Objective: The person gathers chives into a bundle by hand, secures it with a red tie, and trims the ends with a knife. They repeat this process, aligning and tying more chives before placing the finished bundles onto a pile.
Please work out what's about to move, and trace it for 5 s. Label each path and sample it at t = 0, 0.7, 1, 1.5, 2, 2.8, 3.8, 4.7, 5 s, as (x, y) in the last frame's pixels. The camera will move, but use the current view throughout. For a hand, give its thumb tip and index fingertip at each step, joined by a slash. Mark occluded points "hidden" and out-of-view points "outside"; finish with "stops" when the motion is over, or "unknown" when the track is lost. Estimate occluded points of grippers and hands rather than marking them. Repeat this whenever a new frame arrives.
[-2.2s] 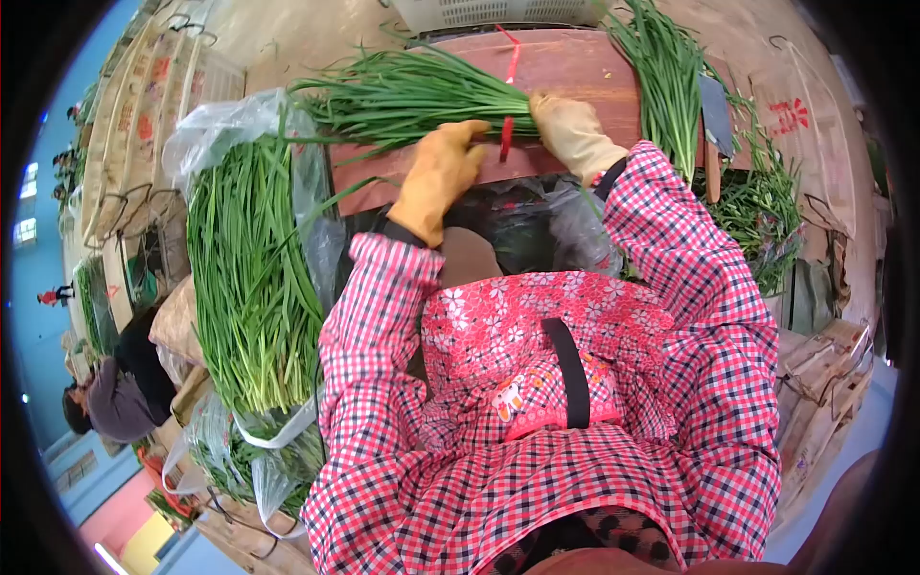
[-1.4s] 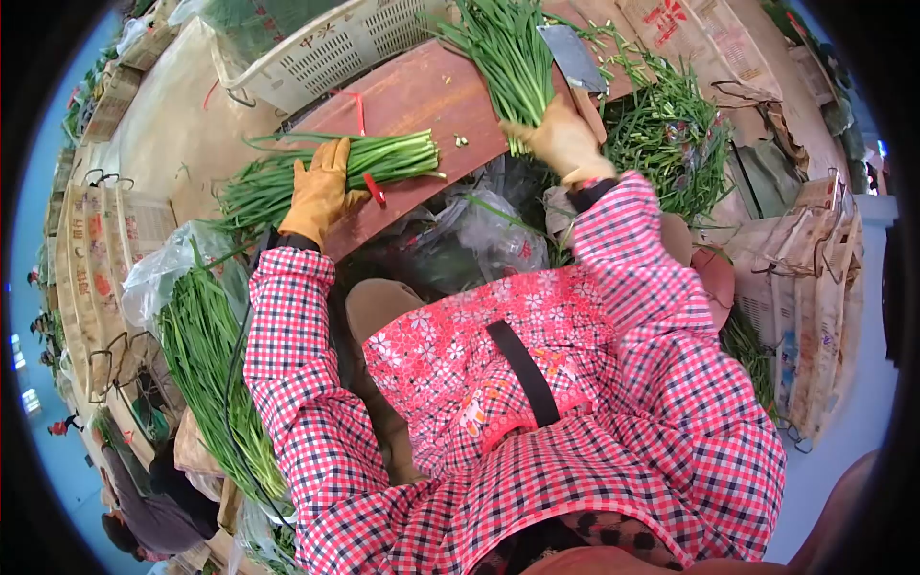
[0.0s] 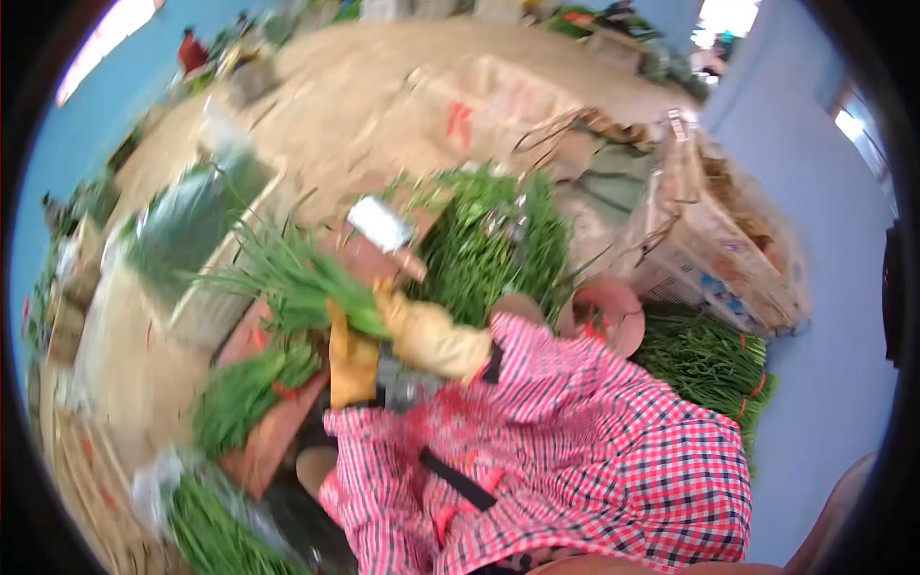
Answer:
loose bunch of chives: (309, 285) (269, 366) (264, 366) (241, 370) (241, 212) (261, 303) (239, 413) (255, 428) (263, 431)
left hand: (327, 304)/(377, 286) (261, 367)/(261, 325) (251, 373)/(249, 326) (229, 381)/(212, 331) (319, 261)/(301, 243) (285, 293)/(277, 281) (205, 422)/(203, 401) (223, 450)/(212, 421) (230, 442)/(226, 410)
right hand: (404, 323)/(379, 285) (432, 350)/(431, 334) (373, 378)/(357, 344) (436, 317)/(422, 304) (300, 282)/(286, 216) (292, 224)/(277, 181) (383, 348)/(371, 331) (326, 428)/(314, 407) (335, 416)/(322, 401)

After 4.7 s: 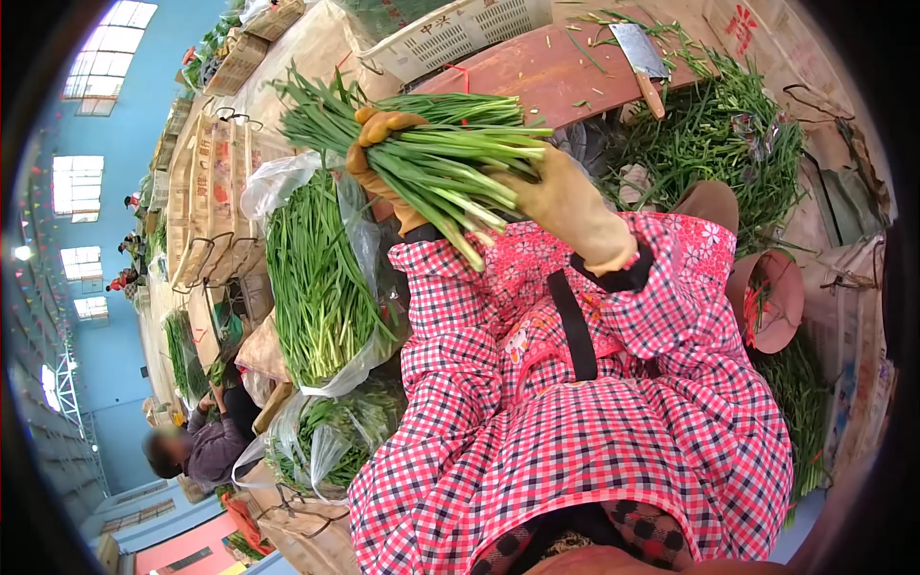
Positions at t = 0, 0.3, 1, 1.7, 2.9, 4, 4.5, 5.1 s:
loose bunch of chives: (402, 148) (408, 159) (407, 156) (383, 142) (426, 262) (517, 133) (528, 132) (531, 134)
cleaver with wooden handle: (641, 59) (641, 59) (641, 59) (641, 59) (641, 59) (667, 25) (612, 56) (600, 67)
left hand: (349, 151)/(355, 118) (364, 144)/(379, 112) (351, 140)/(360, 117) (404, 119)/(398, 98) (502, 270)/(461, 204) (574, 116)/(550, 97) (560, 127)/(546, 118) (558, 126)/(544, 123)
right hand: (489, 177)/(488, 151) (503, 178)/(499, 154) (556, 195)/(566, 188) (508, 174)/(497, 100) (507, 209)/(487, 197) (679, 64)/(693, 69) (660, 101)/(659, 93) (650, 109)/(654, 107)

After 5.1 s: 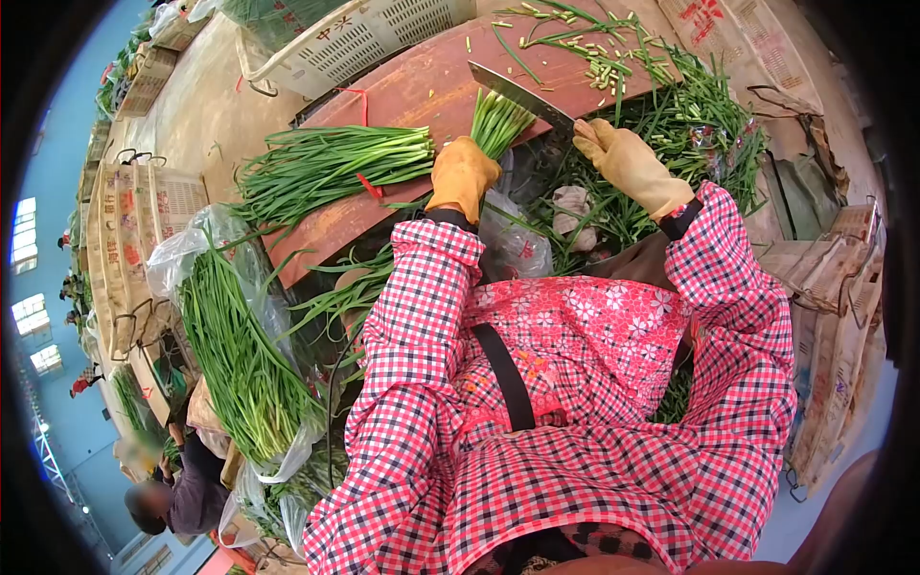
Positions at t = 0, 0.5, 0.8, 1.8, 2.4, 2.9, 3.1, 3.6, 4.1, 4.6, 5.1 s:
loose bunch of chives: (457, 180) (455, 180) (424, 178) (296, 316) (393, 253) (323, 278) (311, 320) (319, 399) (351, 405) (366, 383) (380, 383)
cleaver with wooden handle: (529, 101) (486, 80) (503, 75) (471, 115) stops
left hand: (485, 169)/(471, 165) (481, 176)/(471, 169) (450, 191)/(444, 180) (324, 338)/(326, 310) (419, 275)/(405, 247) (331, 314)/(319, 295) (321, 349)/(309, 318) (345, 419)/(340, 394) (372, 425)/(368, 412) (385, 414)/(385, 391) (400, 414)/(400, 395)
right hand: (584, 142)/(587, 138) (526, 109)/(539, 108) (537, 100)/(553, 81) (226, 8)/outside (358, 143)/(322, 65) (312, 167)/(292, 133) (366, 72)/(368, 60) (325, 345)/(287, 350) (362, 349)/(333, 352) (392, 258)/(356, 243) (382, 311)/(370, 302)

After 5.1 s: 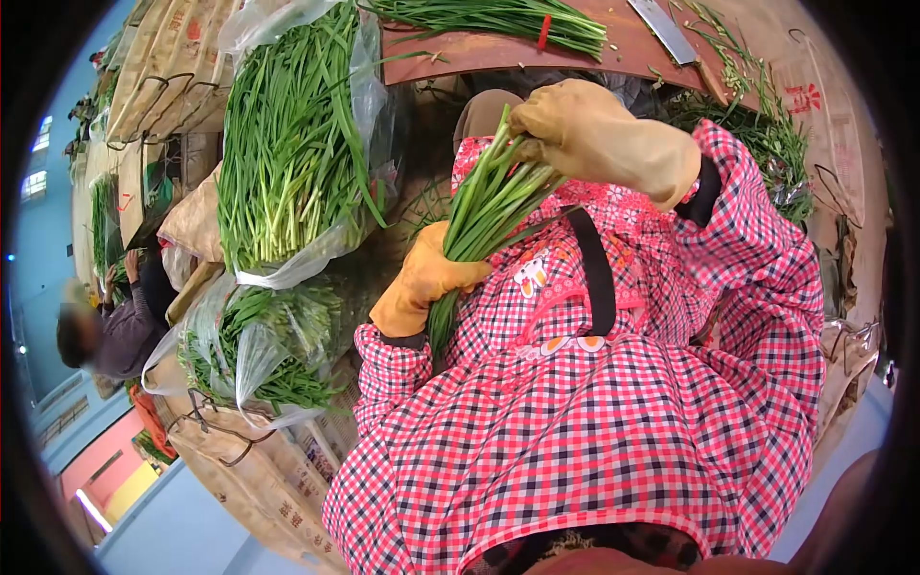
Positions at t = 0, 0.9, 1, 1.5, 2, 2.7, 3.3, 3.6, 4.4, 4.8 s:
loose bunch of chives: (474, 230) (429, 218) (428, 214) (427, 221) (440, 221) (437, 231) (416, 233) (431, 251) (440, 262) (471, 256)
left hand: (489, 273)/(491, 252) (450, 252)/(454, 228) (450, 249)/(454, 223) (445, 258)/(452, 222) (455, 263)/(467, 227) (455, 281)/(467, 240) (430, 282)/(454, 242) (447, 298)/(463, 236) (441, 314)/(460, 238) (470, 306)/(493, 261)
right hand: (533, 146)/(519, 132) (563, 152)/(541, 135) (531, 166)/(510, 159) (644, 103)/(630, 100) (477, 159)/(481, 133) (513, 106)/(502, 110) (568, 159)/(548, 129) (664, 104)/(631, 109) (704, 69)/(694, 56) (557, 197)/(536, 175)

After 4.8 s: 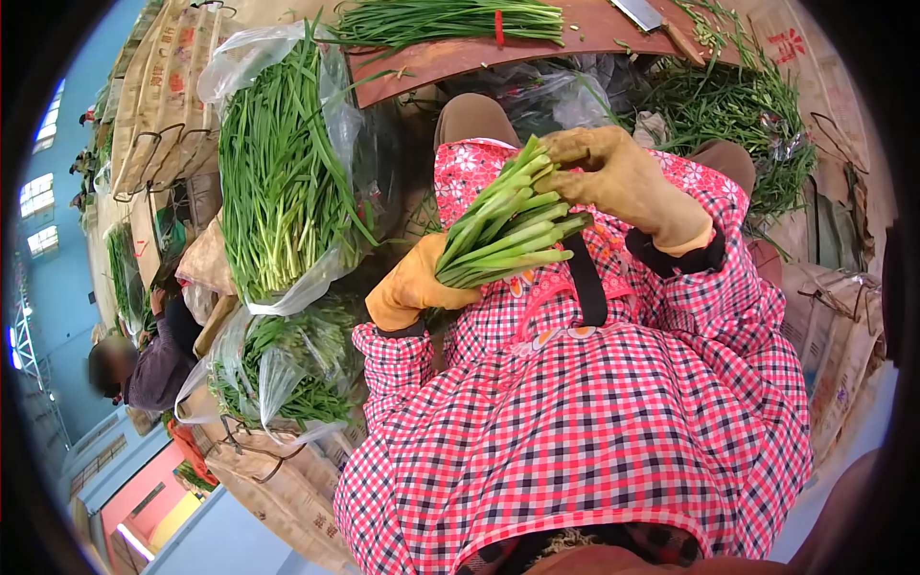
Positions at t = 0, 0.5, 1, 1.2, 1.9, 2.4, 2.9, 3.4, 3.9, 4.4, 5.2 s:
loose bunch of chives: (474, 252) (497, 236) (478, 238) (481, 242) (468, 232) (461, 290) (404, 230) (457, 218) (342, 337) (315, 317) (321, 329)
left hand: (479, 300)/(497, 253) (506, 258)/(496, 211) (464, 251)/(468, 204) (461, 252)/(470, 208) (455, 247)/(456, 202) (482, 322)/(483, 283) (433, 277)/(437, 229) (477, 253)/(466, 232) (376, 361)/(371, 344) (335, 340)/(337, 321) (350, 365)/(347, 337)
right hand: (543, 182)/(522, 163) (627, 151)/(613, 139) (598, 145)/(576, 128) (565, 170)/(543, 150) (707, 121)/(692, 102) (573, 182)/(544, 164) (568, 115)/(535, 77) (628, 11)/outside (351, 9)/(345, 7) (181, 468)/(171, 475) (191, 470)/(190, 463)

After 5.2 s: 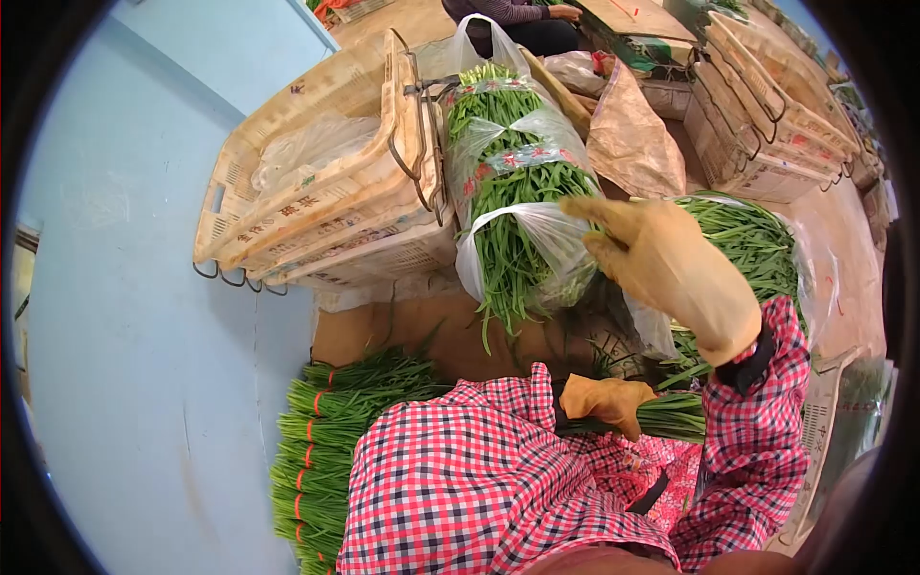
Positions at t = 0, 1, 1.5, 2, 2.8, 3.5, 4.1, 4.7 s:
loose bunch of chives: (654, 414) (687, 434) (667, 443) (657, 438) (662, 422) (657, 423) (665, 414) (655, 444)
left hand: (630, 438)/(639, 425) (668, 453)/(676, 451) (644, 463)/(658, 454) (638, 454)/(654, 447) (642, 445)/(661, 434) (634, 444)/(675, 423) (645, 438)/(675, 422) (634, 455)/(635, 459)
right hand: (596, 231)/(586, 209) (718, 486)/(728, 468) (740, 468)/(749, 442) (738, 452)/(744, 439) (726, 503)/(745, 486) (737, 486)/(735, 475) (690, 488)/(725, 456) (711, 465)/(733, 442)

